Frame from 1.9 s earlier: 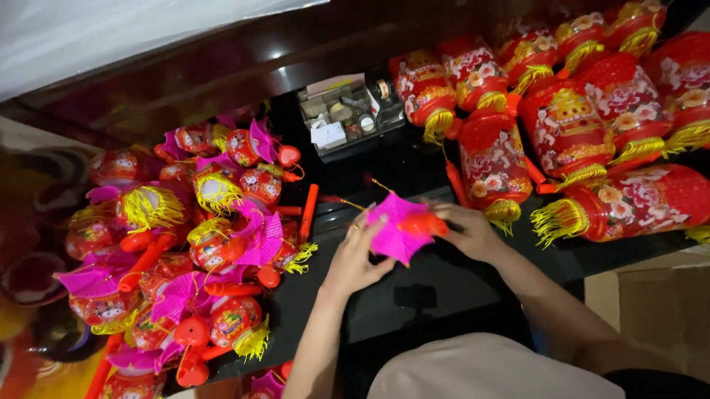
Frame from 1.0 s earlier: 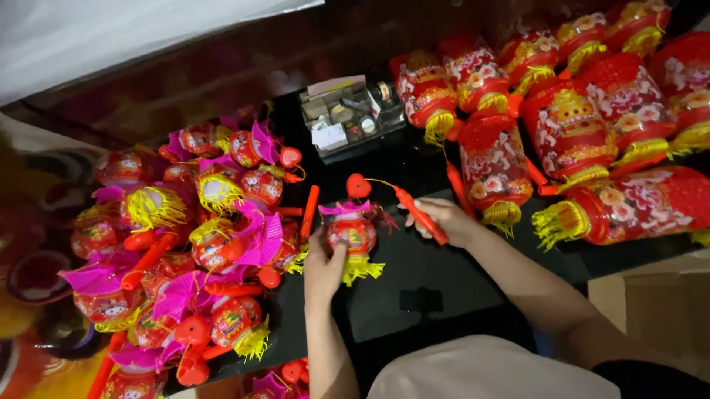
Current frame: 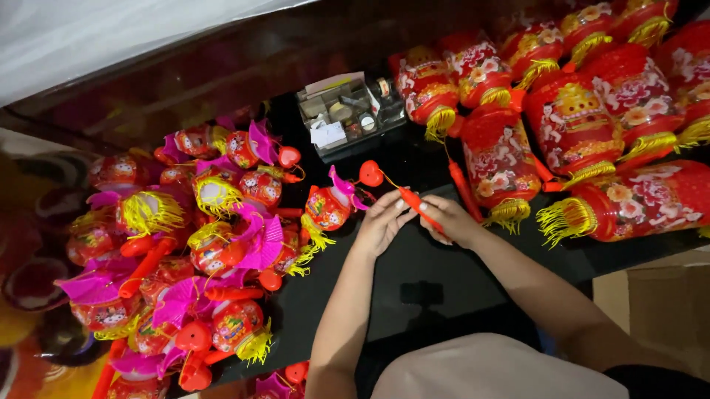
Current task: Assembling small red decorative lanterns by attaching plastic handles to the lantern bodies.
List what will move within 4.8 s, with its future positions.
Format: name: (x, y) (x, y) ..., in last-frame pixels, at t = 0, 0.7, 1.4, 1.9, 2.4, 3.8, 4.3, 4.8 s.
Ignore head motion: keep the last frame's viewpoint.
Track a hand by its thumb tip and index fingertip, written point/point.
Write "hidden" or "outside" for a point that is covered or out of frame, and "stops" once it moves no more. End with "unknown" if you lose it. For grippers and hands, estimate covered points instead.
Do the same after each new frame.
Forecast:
red plastic lantern handle: (422, 211) (406, 207) (406, 209) (410, 204) (409, 205) (412, 203) (400, 222) (405, 203)
left hand: (402, 203)/(407, 188) (392, 200)/(390, 194) (383, 198)/(382, 196) (388, 199)/(392, 187) (385, 196)/(387, 190) (386, 195)/(396, 185) (373, 189)/(384, 186) (382, 192)/(398, 194)
right hand: (421, 205)/(411, 207) (411, 215)/(406, 207) (410, 221)/(417, 207) (416, 213)/(421, 207) (419, 213)/(425, 221) (424, 213)/(426, 202) (415, 242)/(401, 233) (397, 211)/(398, 200)

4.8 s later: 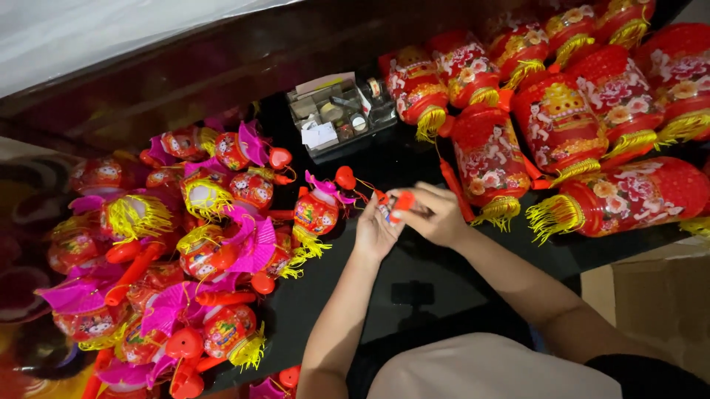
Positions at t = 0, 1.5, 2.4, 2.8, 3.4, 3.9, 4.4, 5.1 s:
red plastic lantern handle: (399, 203) (393, 210) (411, 192) (413, 206) (401, 208) (399, 206) (397, 205) (393, 206)
left hand: (376, 192)/(392, 194) (375, 192)/(388, 189) (382, 195)/(382, 194) (379, 195)/(378, 195) (374, 196)/(373, 192) stops
right hand: (392, 211)/(393, 200) (393, 222)/(397, 210) (404, 196)/(405, 185) (408, 210)/(411, 202) (401, 212)/(406, 208) (399, 210)/(404, 204) (402, 214)/(402, 202) (401, 214)/(398, 209)

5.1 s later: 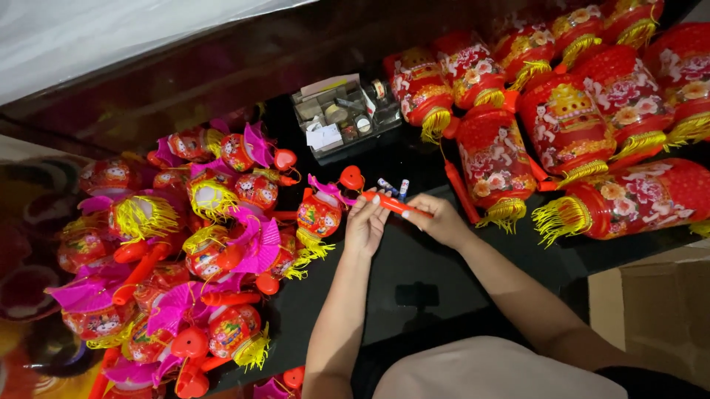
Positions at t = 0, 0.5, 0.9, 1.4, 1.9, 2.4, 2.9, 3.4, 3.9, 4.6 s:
left hand: (379, 199)/(375, 189) (379, 198)/(375, 186) (380, 197)/(376, 186) (379, 197)/(375, 187) (380, 199)/(376, 183) (380, 199)/(376, 181) (384, 199)/(381, 185) (386, 201)/(384, 187) (388, 201)/(386, 186) (393, 205)/(392, 187)
right hand: (405, 214)/(402, 209) (401, 218)/(402, 209) (405, 215)/(401, 215) (402, 220)/(402, 202) (404, 215)/(402, 212) (405, 205)/(401, 221) (402, 205)/(408, 228) (407, 204)/(404, 221) (403, 212)/(401, 202) (408, 205)/(394, 205)

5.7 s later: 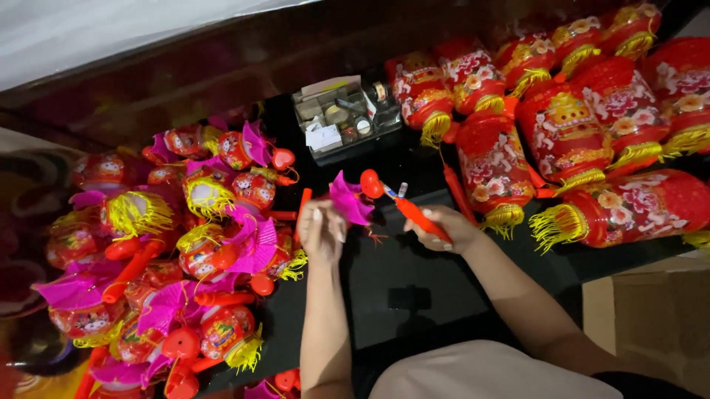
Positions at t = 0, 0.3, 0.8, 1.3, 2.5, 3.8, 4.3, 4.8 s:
small red lantern with pink roof: (335, 206) (340, 201) (342, 206) (342, 224) (374, 227) (372, 220) (370, 243) (375, 240)
left hand: (316, 212)/(328, 202) (361, 208)/(331, 180) (365, 238)/(330, 188) (325, 217)/(331, 197) (351, 226)/(375, 212) (357, 244)/(378, 211) (351, 263)/(372, 219) (386, 276)/(371, 222)
right hand: (424, 213)/(411, 230) (419, 220)/(408, 234) (418, 206)/(404, 220) (422, 204)/(417, 224) (427, 204)/(411, 207) (410, 216)/(399, 202) (408, 225)/(408, 209) (413, 226)/(411, 205)

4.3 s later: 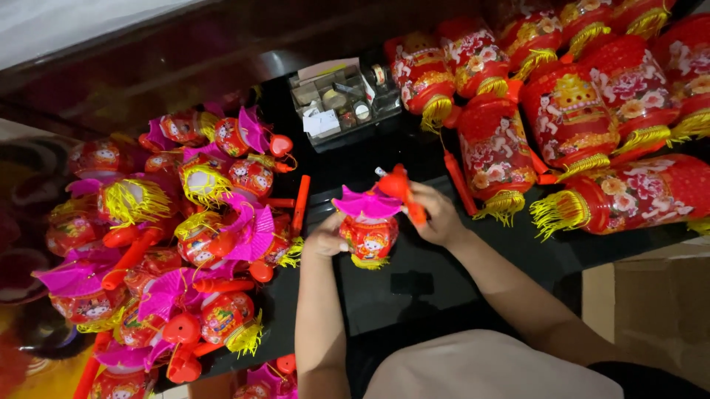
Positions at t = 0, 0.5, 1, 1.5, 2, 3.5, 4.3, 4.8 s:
small red lantern with pink roof: (369, 231) (372, 230) (381, 258) (367, 257) (281, 259) hidden hidden hidden
red plastic lantern handle: (413, 206) (420, 203) (426, 232) (403, 247) (320, 227) hidden hidden hidden
small red lantern with pink roof: (272, 236) (272, 236) (272, 236) (272, 236) (272, 236) (264, 244) (346, 199) (376, 215)
small red lantern with pink roof: (251, 178) (251, 178) (251, 178) (251, 178) (251, 178) (251, 178) (288, 194) (281, 188)
left hand: (349, 251)/(372, 207) (383, 265)/(368, 211) (380, 265)/(360, 224) (361, 265)/(351, 244) (301, 285)/(253, 243) (292, 272)/(245, 289) (318, 235)/(271, 217) (344, 248)/(341, 178)
right hand: (408, 213)/(408, 197) (413, 214)/(411, 193) (426, 244)/(421, 225) (400, 232)/(395, 224) (318, 227)/(315, 208) (279, 258)/(278, 227) (351, 224)/(373, 198) (413, 211)/(408, 174)

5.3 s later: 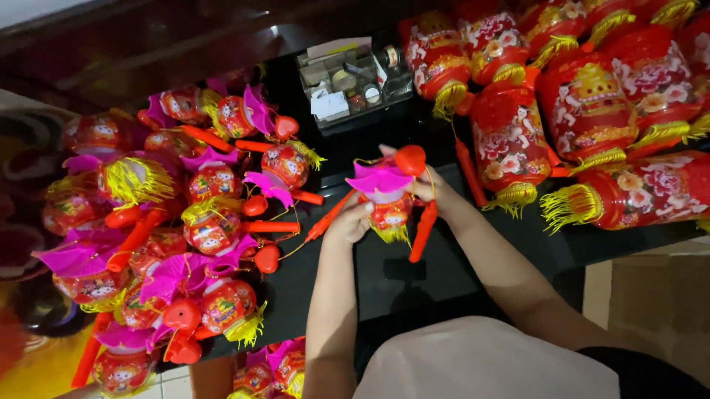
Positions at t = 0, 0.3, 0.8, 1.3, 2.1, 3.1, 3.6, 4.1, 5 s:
small red lantern with pink roof: (386, 202) (353, 178) (342, 188) (369, 207) (370, 200) (373, 203) (371, 204) (365, 203) (364, 204)
red plastic lantern handle: (423, 231) (392, 183) (416, 179) (417, 184) (410, 182) (414, 189) stops
left hand: (375, 205)/(383, 181) (333, 196)/(344, 169) (298, 207)/(363, 175) (323, 205)/(366, 180) (349, 198)/(367, 182) (356, 203)/(370, 183) (353, 205)/(368, 182) (344, 200)/(367, 184) (342, 203)/(364, 186)
right hand: (393, 180)/(381, 159) (406, 182)/(384, 164) (416, 176)/(392, 167) (415, 179)/(397, 172) (410, 172)/(409, 197) (406, 185)/(393, 173) (409, 176)/(396, 184) (411, 175)/(398, 186) (416, 171)/(399, 183)

